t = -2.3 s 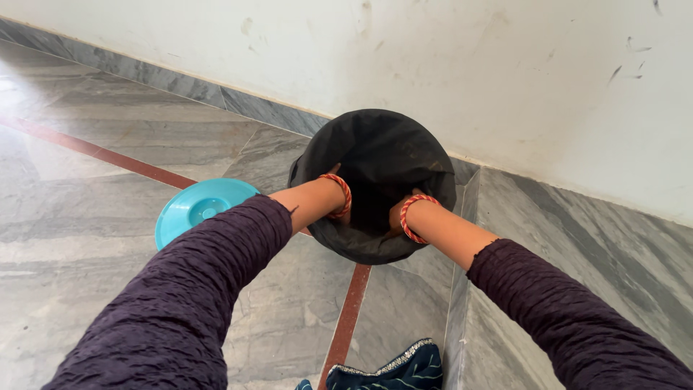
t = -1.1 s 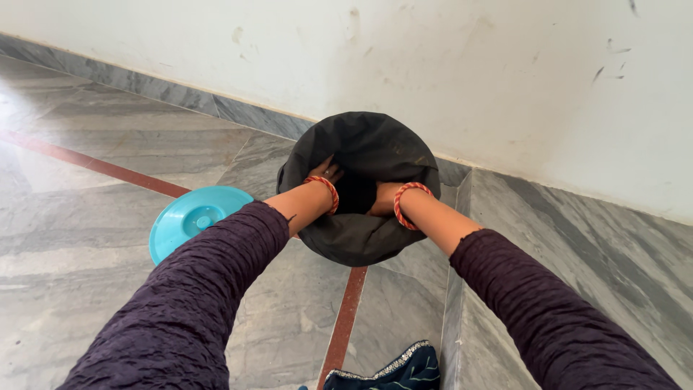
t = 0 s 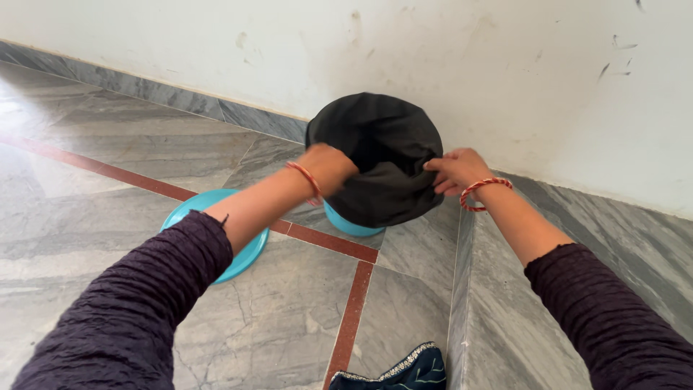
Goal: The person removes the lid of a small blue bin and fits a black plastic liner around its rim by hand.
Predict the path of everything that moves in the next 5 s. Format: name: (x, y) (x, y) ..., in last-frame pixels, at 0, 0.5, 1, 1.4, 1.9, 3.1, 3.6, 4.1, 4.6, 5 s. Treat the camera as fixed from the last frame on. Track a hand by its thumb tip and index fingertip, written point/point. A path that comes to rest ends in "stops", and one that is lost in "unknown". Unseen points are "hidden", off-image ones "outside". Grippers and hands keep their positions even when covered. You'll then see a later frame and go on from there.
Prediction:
black bin liner: (376, 160) (380, 160) (385, 166) (376, 158) (385, 165) (374, 164) (351, 155) (354, 158) (355, 156) (350, 152)
left hand: (343, 189)/(353, 177) (321, 134)/(309, 145) (310, 141)/(310, 154) (324, 135)/(307, 150) (350, 116)/(342, 103) (371, 214)/(359, 198) (295, 175)/(317, 162) (328, 201)/(343, 167) (305, 163)/(314, 165) (347, 201)/(353, 170)
right hand: (427, 164)/(435, 171) (425, 191)/(430, 191) (442, 204)/(449, 214) (445, 144)/(447, 152) (426, 171)/(450, 197) (437, 150)/(438, 164) (446, 188)/(447, 184) (414, 182)/(421, 183) (420, 208)/(425, 192) (407, 133)/(423, 121)

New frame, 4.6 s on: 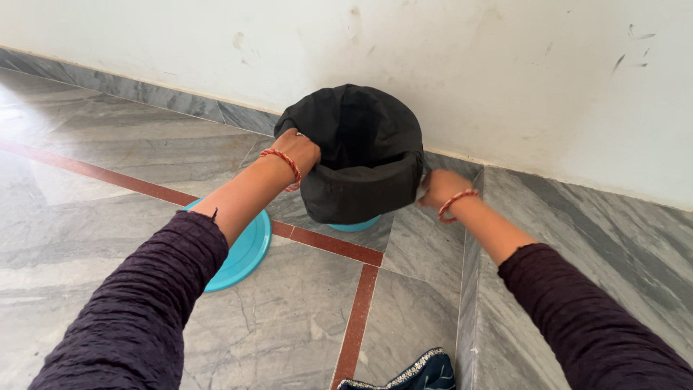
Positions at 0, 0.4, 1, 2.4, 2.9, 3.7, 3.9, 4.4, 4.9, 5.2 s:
black bin liner: (353, 155) (346, 151) (356, 167) (343, 171) (348, 164) (358, 168) (355, 166) (353, 163) (348, 158) (344, 164)
small blue bin: (353, 225) (345, 226) (345, 235) (342, 238) (343, 232) (337, 229) (335, 229) (332, 227) (329, 225) (323, 227)
left hand: (302, 164)/(311, 166) (344, 201)/(349, 170) (303, 185)/(314, 162) (321, 192)/(320, 186) (311, 190)/(311, 175) (314, 186)/(322, 161) (335, 194)/(335, 171) (326, 198)/(325, 176) (322, 195)/(322, 172) (310, 178)/(311, 176)
right hand: (422, 206)/(426, 189) (403, 129)/(420, 116) (398, 182)/(399, 170) (401, 173)/(402, 179) (416, 192)/(421, 190) (401, 187)/(406, 158) (400, 189)/(412, 179) (387, 192)/(395, 200) (412, 168)/(409, 140) (386, 179)/(384, 163)

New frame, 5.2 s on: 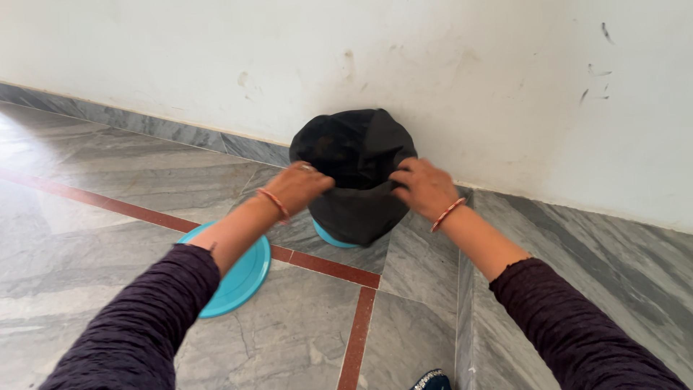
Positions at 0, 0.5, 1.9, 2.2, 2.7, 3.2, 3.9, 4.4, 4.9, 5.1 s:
black bin liner: (355, 177) (354, 188) (357, 193) (357, 195) (368, 200) (360, 196) (369, 188) (376, 185) (379, 181) (377, 179)
small blue bin: (334, 237) (349, 240) stops
left hand: (322, 190)/(323, 187) (355, 183)/(354, 173) (366, 215)/(359, 209) (390, 168)/(382, 174) (365, 219)/(352, 212) (362, 180)/(356, 173) (314, 195)/(324, 185) (308, 175)/(305, 162) (311, 205)/(301, 169) (315, 211)/(305, 204)
right hand: (395, 192)/(393, 177) (413, 160)/(427, 155) (426, 153)/(433, 156) (408, 161)/(429, 125) (422, 193)/(422, 170) (409, 183)/(413, 165) (442, 183)/(439, 182) (445, 238)/(448, 210) (435, 205)/(438, 203) (433, 205)/(440, 203)

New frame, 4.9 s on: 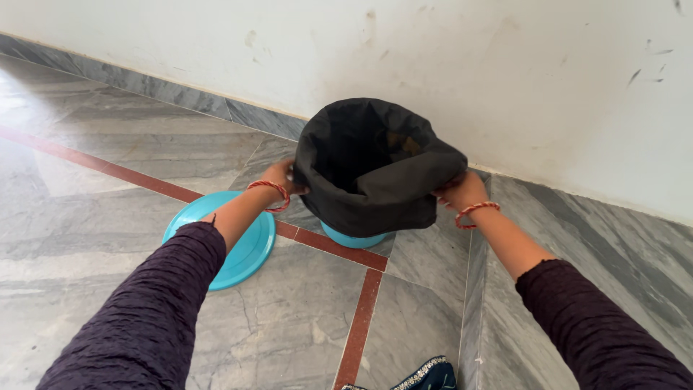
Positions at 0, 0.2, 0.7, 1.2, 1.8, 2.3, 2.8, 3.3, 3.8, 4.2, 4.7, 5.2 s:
black bin liner: (375, 168) (373, 166) (374, 163) (363, 170) (353, 177) (337, 185) (346, 187) (358, 179) (337, 183) (344, 188) (344, 193) (339, 195)
left hand: (303, 192)/(293, 154) (308, 198)/(298, 190) (315, 224)/(305, 211) (331, 240)/(318, 231) (349, 261)/(338, 256) (358, 168)/(344, 163) (304, 149)/(323, 110) (305, 168)/(305, 147) (285, 143)/(286, 134) (304, 120)/(297, 120) (287, 125)/(279, 122) (303, 130)/(318, 121)
right hand: (432, 193)/(435, 192) (430, 194)/(437, 192) (443, 185)/(447, 179) (412, 168)/(415, 170) (426, 153)/(426, 161) (405, 136)/(404, 131) (373, 194)/(362, 184) (402, 193)/(400, 184) (380, 136)/(381, 120) (385, 129)/(392, 129) (403, 127)/(404, 117) (387, 131)/(383, 128)

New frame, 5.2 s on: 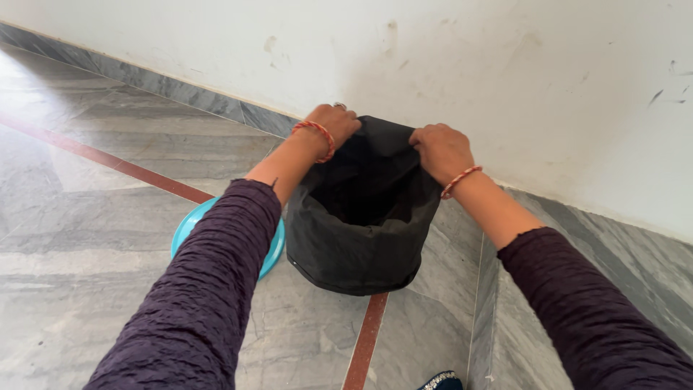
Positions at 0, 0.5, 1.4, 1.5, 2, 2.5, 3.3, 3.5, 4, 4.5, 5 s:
black bin liner: (363, 206) (364, 201) (365, 200) (370, 200) (371, 204) (375, 206) (362, 211) (364, 208) (369, 199) (363, 197) (382, 188)
left hand: (332, 139)/(348, 130) (340, 130)/(347, 129) (351, 124)/(349, 123) (351, 121)/(346, 121) (374, 146)/(375, 133) (327, 195)/(343, 177) (375, 160)/(368, 157) (351, 150)/(358, 134) (358, 170)/(356, 148) (371, 153)/(353, 156) (322, 151)/(312, 145)
right hand: (418, 144)/(413, 141) (406, 150)/(410, 140) (399, 136)/(402, 127) (409, 130)/(411, 128) (397, 148)/(395, 133) (414, 217)/(412, 210) (384, 163)/(372, 148) (387, 164)/(374, 134) (398, 213)/(394, 169) (382, 165)/(382, 145) (431, 151)/(445, 133)

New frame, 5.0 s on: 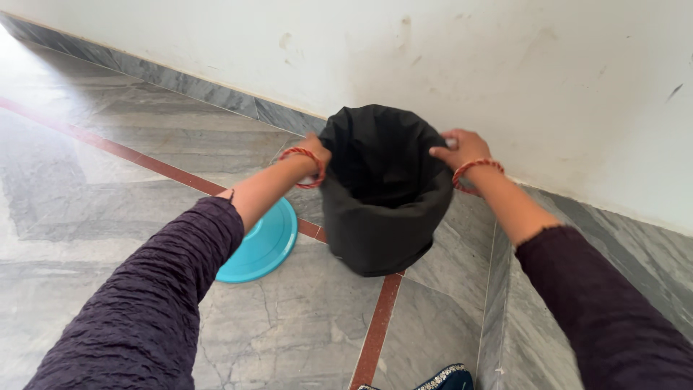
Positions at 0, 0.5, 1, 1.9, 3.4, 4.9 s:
black bin liner: (384, 188) (392, 190) (400, 185) (401, 176) (400, 194) (407, 190)
left hand: (326, 151)/(317, 146) (335, 132)/(319, 133) (333, 146)/(315, 146) (334, 127)/(330, 125) (376, 215)/(358, 209) (364, 153)/(355, 139)
right hand: (433, 153)/(447, 135) (448, 160)/(460, 187) (477, 145)/(482, 150) (480, 144)/(489, 166) (419, 220)/(433, 222) (482, 176)/(480, 186)

